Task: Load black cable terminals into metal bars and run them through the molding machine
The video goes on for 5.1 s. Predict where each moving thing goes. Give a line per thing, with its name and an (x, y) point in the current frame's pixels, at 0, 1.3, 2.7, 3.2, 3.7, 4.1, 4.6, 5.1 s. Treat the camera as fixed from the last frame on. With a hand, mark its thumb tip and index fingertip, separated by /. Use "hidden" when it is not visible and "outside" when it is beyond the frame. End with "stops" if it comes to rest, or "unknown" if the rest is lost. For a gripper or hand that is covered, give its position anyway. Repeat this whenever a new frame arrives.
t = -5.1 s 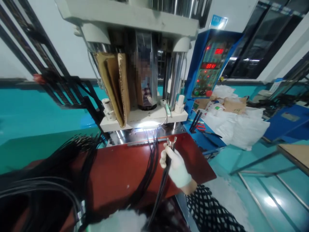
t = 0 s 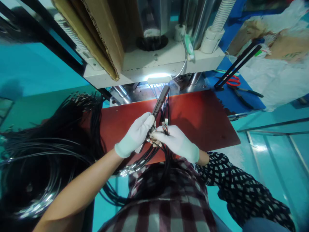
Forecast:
slotted metal bar: (154, 117) (154, 120) (152, 120) (150, 121) (153, 122) (153, 121) (149, 123) (151, 125)
bunch of black cables with metal terminals: (167, 153) (167, 152) (166, 152) (167, 157) (164, 155) (164, 153) (162, 155) (162, 157)
left hand: (155, 116)/(153, 127) (155, 119)/(152, 129) (151, 120)/(152, 131) (150, 119)/(150, 131) (154, 123)/(153, 133) (155, 121)/(152, 131) (149, 123)/(150, 133) (150, 126)/(155, 134)
right hand: (152, 133)/(156, 144) (152, 133)/(158, 140) (163, 133)/(159, 135) (179, 136)/(174, 142) (154, 130)/(157, 134) (158, 128)/(157, 130) (165, 130)/(161, 134) (156, 130)/(163, 134)

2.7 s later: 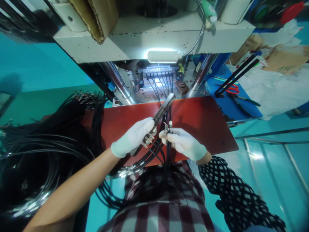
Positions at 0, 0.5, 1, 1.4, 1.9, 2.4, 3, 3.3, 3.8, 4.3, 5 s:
slotted metal bar: (154, 122) (153, 123) (156, 124) (156, 124) (152, 125) (154, 127) (155, 128) (155, 128) (156, 129) (149, 129) (153, 131)
bunch of black cables with metal terminals: (167, 155) (168, 159) (165, 157) (165, 155) (164, 157) (163, 159) stops
left hand: (154, 122)/(154, 133) (153, 121)/(152, 132) (157, 125)/(155, 135) (158, 124)/(154, 133) (152, 125)/(152, 134) (153, 128)/(157, 136) (155, 130)/(158, 136) (155, 129)/(160, 138) (156, 132)/(151, 139) (150, 130)/(149, 138) (156, 134)/(155, 139)
right hand: (166, 135)/(161, 137) (181, 139)/(176, 145) (156, 132)/(159, 136) (161, 130)/(159, 132) (167, 132)/(163, 137) (158, 132)/(165, 137) (158, 133)/(166, 137) (160, 134)/(166, 136) (158, 133)/(161, 136) (167, 132)/(163, 129) (162, 129)/(165, 140)

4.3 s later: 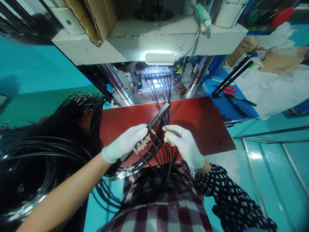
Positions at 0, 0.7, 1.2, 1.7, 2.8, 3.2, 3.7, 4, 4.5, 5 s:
slotted metal bar: (147, 130) (152, 132) (152, 131) (146, 132) (141, 128) (143, 131) (143, 130) (140, 128) (140, 130) (143, 132)
left hand: (148, 130)/(148, 139) (154, 134)/(153, 139) (151, 132)/(155, 140) (146, 133)/(148, 139) (142, 129)/(144, 139) (145, 132)/(142, 140) (146, 134)/(144, 139) (141, 131)/(140, 139) (140, 132)/(141, 141) (147, 134)/(143, 140)
right hand: (165, 132)/(161, 129) (160, 129)/(163, 140) (159, 129)/(162, 138) (166, 142)/(168, 134) (159, 126)/(161, 132) (158, 128)/(163, 134) (158, 127)/(160, 132) (164, 133)/(162, 128) (166, 123)/(169, 131) (161, 123)/(166, 132)

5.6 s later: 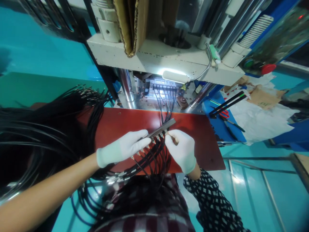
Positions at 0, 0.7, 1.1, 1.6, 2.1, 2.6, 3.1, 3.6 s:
bunch of black cables with metal terminals: (156, 162) (154, 165) (152, 165) (151, 165) (149, 168) (148, 168) stops
right hand: (169, 135)/(167, 138) (162, 139)/(162, 144) (158, 142)/(159, 141) (154, 145)/(155, 144) (149, 150)/(149, 152) (146, 150)/(149, 153) (146, 153)/(147, 152) (145, 154)/(146, 156)

